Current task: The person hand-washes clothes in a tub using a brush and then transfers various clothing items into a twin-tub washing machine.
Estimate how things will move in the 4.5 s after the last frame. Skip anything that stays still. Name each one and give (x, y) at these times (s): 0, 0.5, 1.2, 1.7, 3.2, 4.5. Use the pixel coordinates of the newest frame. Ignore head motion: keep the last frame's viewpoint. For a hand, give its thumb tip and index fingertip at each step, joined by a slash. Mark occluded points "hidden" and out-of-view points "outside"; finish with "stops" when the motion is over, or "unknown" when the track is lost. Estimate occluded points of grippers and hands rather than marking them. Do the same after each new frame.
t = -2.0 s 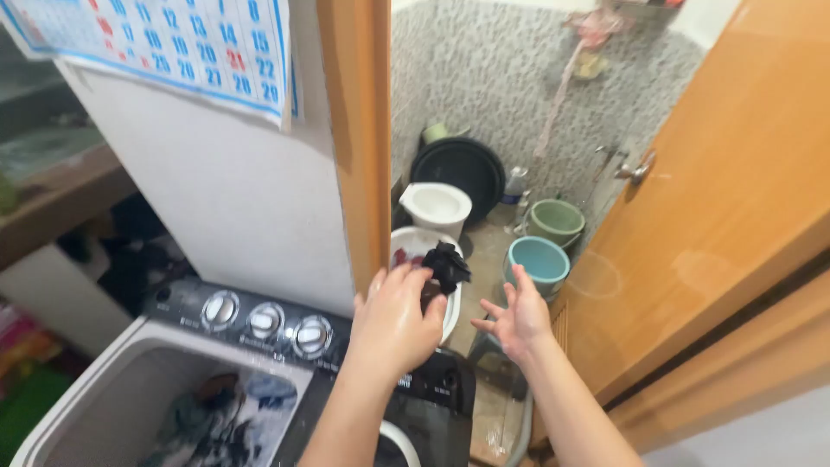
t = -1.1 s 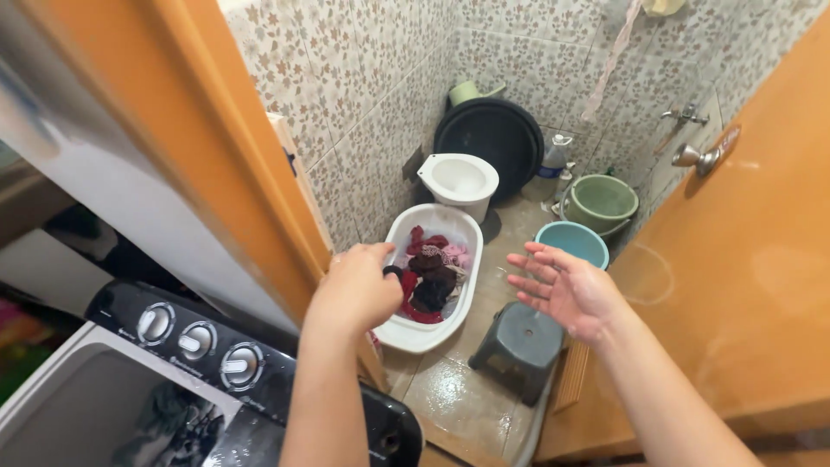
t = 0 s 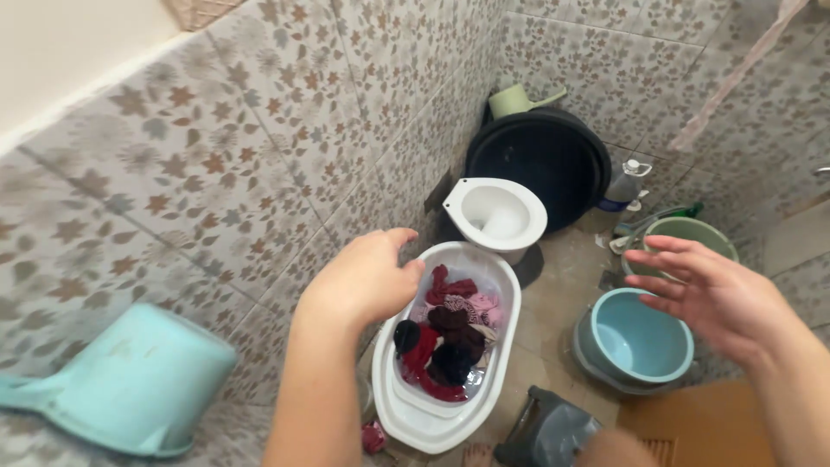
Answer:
red padded top with black trim: (418, 355) (418, 355) (418, 355) (417, 364) (455, 313) (474, 328)
left hand: (418, 265)/(407, 233) (396, 262)/(391, 236) (430, 308)/(428, 296) (410, 356)/(406, 351) (419, 327)/(420, 319) (487, 325)/(482, 323)
right hand: (672, 256)/(649, 243) (618, 190)/(604, 183) (541, 239)/(533, 244) (481, 277)/(468, 277) (474, 290)/(463, 287) (506, 323)/(501, 322)

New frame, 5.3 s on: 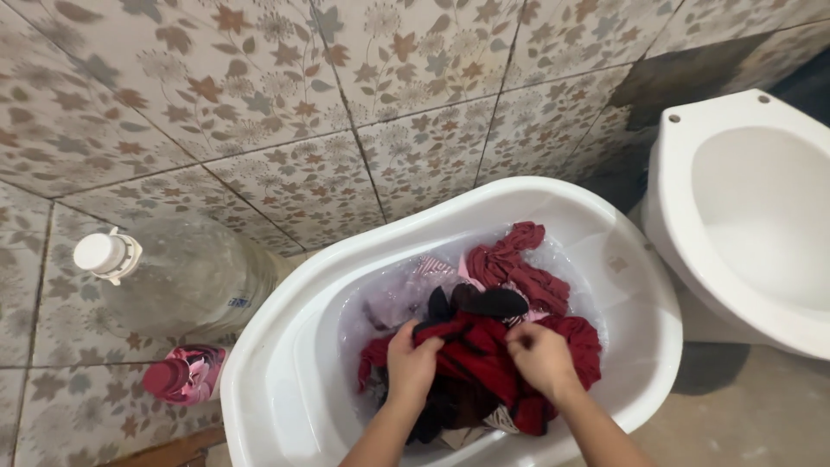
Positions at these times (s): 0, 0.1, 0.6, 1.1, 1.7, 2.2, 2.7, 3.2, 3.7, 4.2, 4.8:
red padded top with black trim: (485, 353) (489, 357) (536, 290) (613, 321) (631, 317) (606, 312) (531, 289) (570, 283) (581, 300) (606, 316) (578, 324)
left hand: (438, 342)/(437, 330) (427, 348)/(426, 327) (609, 230)/(646, 123) (507, 34)/(483, 24) (598, 244)/(598, 233) (595, 192)/(624, 154) (472, 153)/(536, 176) (602, 181)/(628, 216) (602, 181)/(606, 217) (579, 201)/(568, 212) (560, 147)/(565, 94)
right hand: (514, 345)/(513, 337) (544, 321)/(537, 323) (509, 307)/(511, 266) (734, 237)/(695, 272) (770, 323)/(739, 269) (706, 287)/(709, 277) (646, 369)/(594, 326) (619, 290)/(623, 260) (646, 247)/(606, 265) (764, 274)/(655, 263) (618, 291)/(607, 328)

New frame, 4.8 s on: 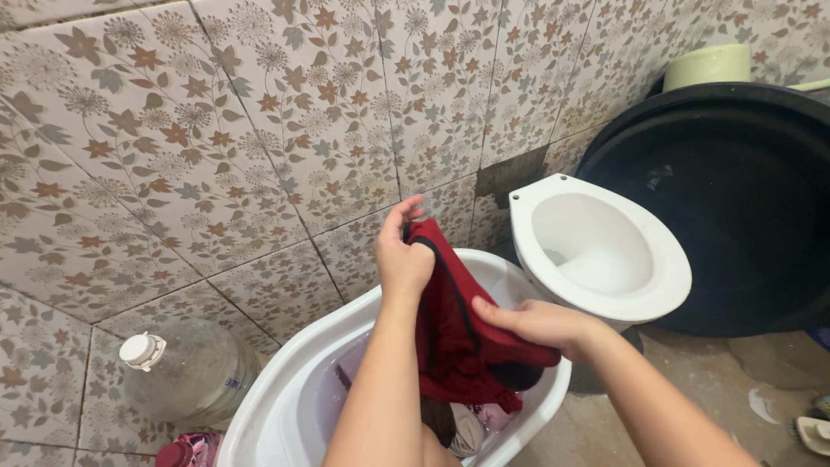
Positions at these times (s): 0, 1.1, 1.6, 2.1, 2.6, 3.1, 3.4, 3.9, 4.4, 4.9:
red padded top with black trim: (467, 331) (465, 338) (487, 333) (483, 336) (463, 349) (449, 334) (456, 328) (461, 311) stops
left hand: (425, 227)/(421, 200) (432, 256)/(438, 256) (482, 298)/(482, 283) (504, 271)/(483, 277) (466, 307)/(482, 287) (420, 252)/(408, 267) (428, 259)/(436, 266) (419, 235)/(440, 219) (399, 234)/(447, 224) (406, 233)/(444, 227)
right hand: (486, 304)/(498, 335) (487, 325)/(482, 283) (543, 274)/(522, 278) (529, 287)/(521, 275) (504, 299)/(481, 278) (484, 302)/(471, 306) (519, 285)/(515, 280) (496, 280)/(514, 288) (497, 299)/(496, 272) (481, 311)/(490, 277)

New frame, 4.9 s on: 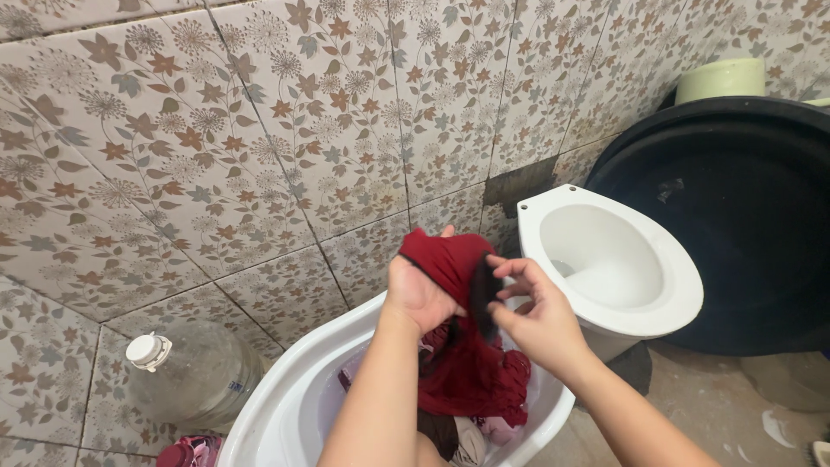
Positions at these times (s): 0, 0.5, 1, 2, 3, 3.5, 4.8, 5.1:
red padded top with black trim: (464, 318) (470, 337) (467, 336) (498, 343) (469, 324) (546, 294) (467, 286) (403, 302)
left hand: (414, 238)/(452, 233) (461, 254)/(454, 264) (448, 241)/(434, 238) (516, 316)/(514, 267) (450, 215)/(474, 240) (530, 321)/(506, 289) (456, 204)/(438, 197) (392, 374)/(383, 288)
right hand: (489, 320)/(499, 285) (470, 340)/(476, 309) (478, 295)/(476, 300) (561, 303)/(536, 291) (494, 285)/(473, 302) (664, 190)/(608, 189) (464, 302)/(470, 284) (437, 257)/(430, 241)

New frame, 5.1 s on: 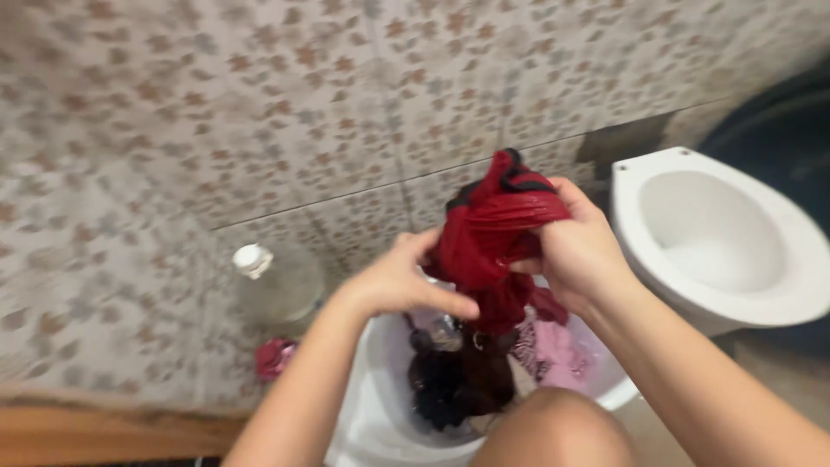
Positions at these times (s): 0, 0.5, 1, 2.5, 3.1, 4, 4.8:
red padded top with black trim: (495, 240) (298, 350) (341, 373) (374, 359) stops
green bucket: hidden hidden hidden hidden outside outside (812, 447)
left hand: (467, 313)/(462, 232) (318, 357)/(304, 330) (353, 368)/(316, 365) (391, 313)/(388, 306) outside outside (724, 373)/(710, 350)
right hand: (526, 205)/(521, 188) (304, 318)/(304, 307) (329, 316)/(329, 308) (373, 282)/(366, 270) outside outside outside

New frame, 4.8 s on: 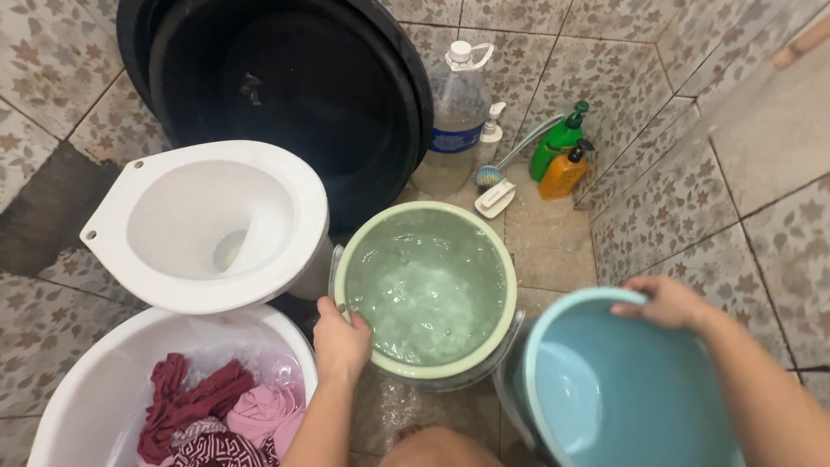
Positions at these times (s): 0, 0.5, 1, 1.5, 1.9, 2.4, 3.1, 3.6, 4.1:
green bucket: (425, 292) (422, 309) (427, 309) (435, 306) (452, 297) (417, 341) (402, 358) (365, 358) (333, 366)
blue bucket: (632, 387) (598, 242) (605, 219) (501, 255) stops
left hand: (354, 313)/(338, 304) (348, 328)/(326, 297) (350, 326)/(330, 297) (344, 319)/(330, 322) (351, 327)/(340, 333) (317, 389)/(319, 391) (319, 397)/(314, 405) (304, 412)/(301, 421) (280, 426)/(280, 426)
right hand: (614, 320)/(617, 310) (658, 215)/(677, 191) (649, 256)/(691, 252) (476, 244)/(496, 219) (471, 225)/(486, 233) (449, 273)/(469, 294) (327, 371)/(352, 365) (249, 419)/(289, 406) (188, 439)/(239, 428)

